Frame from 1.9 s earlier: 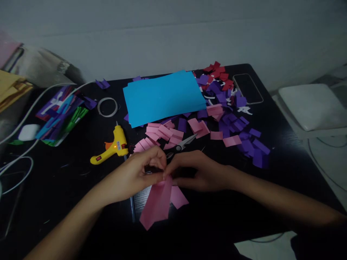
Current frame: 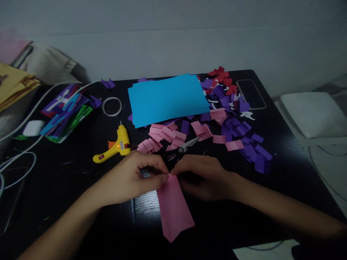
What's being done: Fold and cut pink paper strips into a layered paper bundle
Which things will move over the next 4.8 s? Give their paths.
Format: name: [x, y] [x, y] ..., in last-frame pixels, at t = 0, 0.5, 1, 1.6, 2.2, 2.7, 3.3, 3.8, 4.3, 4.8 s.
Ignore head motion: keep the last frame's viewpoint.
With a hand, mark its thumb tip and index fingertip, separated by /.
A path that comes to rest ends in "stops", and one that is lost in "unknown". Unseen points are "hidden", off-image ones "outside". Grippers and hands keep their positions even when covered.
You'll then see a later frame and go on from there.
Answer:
long pink paper strip: [174, 205] [171, 205] [170, 205] [170, 203] [171, 209] [170, 205] [171, 203] [174, 182] [176, 178] [172, 180]
left hand: [165, 177]/[168, 181] [167, 178]/[169, 182] [169, 178]/[170, 182] [170, 179]/[171, 183] [164, 181]/[170, 185] [169, 179]/[170, 185] [164, 179]/[168, 183] [158, 166]/[170, 166] [160, 174]/[171, 168] [166, 176]/[166, 177]
right hand: [179, 179]/[171, 177] [178, 180]/[169, 178] [177, 182]/[170, 177] [178, 183]/[171, 177] [175, 183]/[168, 179] [176, 183]/[169, 179] [176, 184]/[169, 180] [177, 180]/[175, 174] [176, 176]/[175, 169] [179, 179]/[177, 178]

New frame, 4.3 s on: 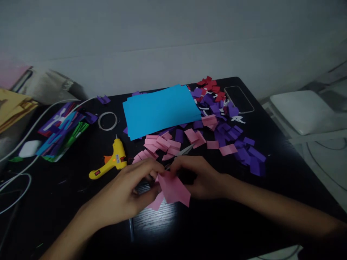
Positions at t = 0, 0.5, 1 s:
long pink paper strip: [172, 189] [168, 191] [177, 201]
left hand: [156, 186]/[166, 179] [162, 187]/[162, 189] [163, 190]/[165, 196]
right hand: [173, 187]/[171, 179] [175, 189]/[174, 188] [178, 195]/[174, 197]

